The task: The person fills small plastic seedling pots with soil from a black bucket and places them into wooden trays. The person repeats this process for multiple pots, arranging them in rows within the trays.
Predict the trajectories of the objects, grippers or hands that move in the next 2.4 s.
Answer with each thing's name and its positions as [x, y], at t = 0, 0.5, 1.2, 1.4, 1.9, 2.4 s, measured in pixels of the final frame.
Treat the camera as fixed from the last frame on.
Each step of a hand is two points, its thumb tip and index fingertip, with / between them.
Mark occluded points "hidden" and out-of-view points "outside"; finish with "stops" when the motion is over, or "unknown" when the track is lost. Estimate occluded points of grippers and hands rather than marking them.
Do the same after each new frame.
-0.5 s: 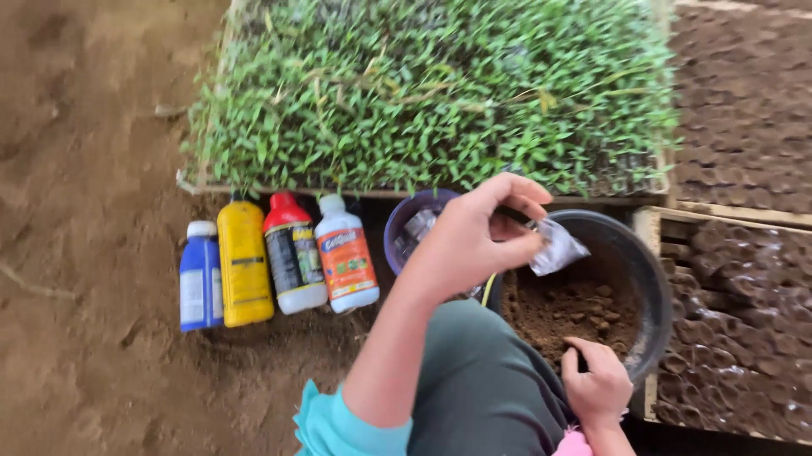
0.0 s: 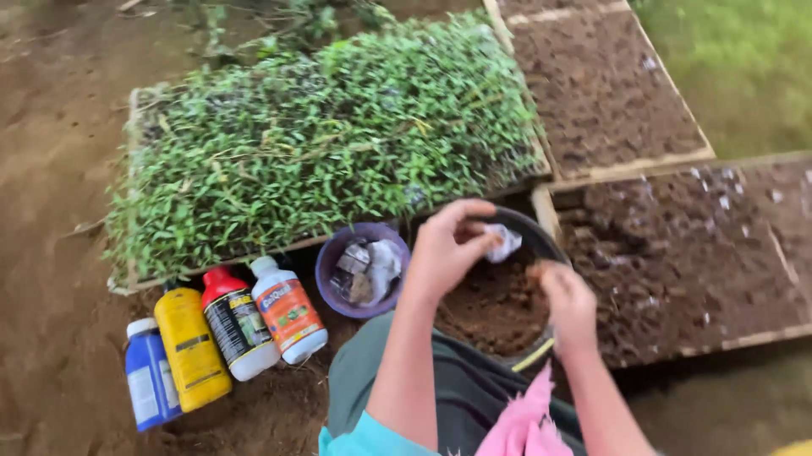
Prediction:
small clear plastic seedling bag: [501, 242] [518, 237] [495, 245] [488, 252] [486, 254] [492, 261]
left hand: [494, 242]/[495, 210] [506, 241]/[511, 238] [483, 240]/[492, 238] [471, 247]/[486, 245] [474, 252]/[485, 245] [472, 258]/[492, 254]
right hand: [544, 276]/[536, 272] [517, 235]/[533, 223] [509, 254]/[513, 240] [484, 295]/[479, 292] [481, 320]/[473, 320] [512, 255]/[515, 250]

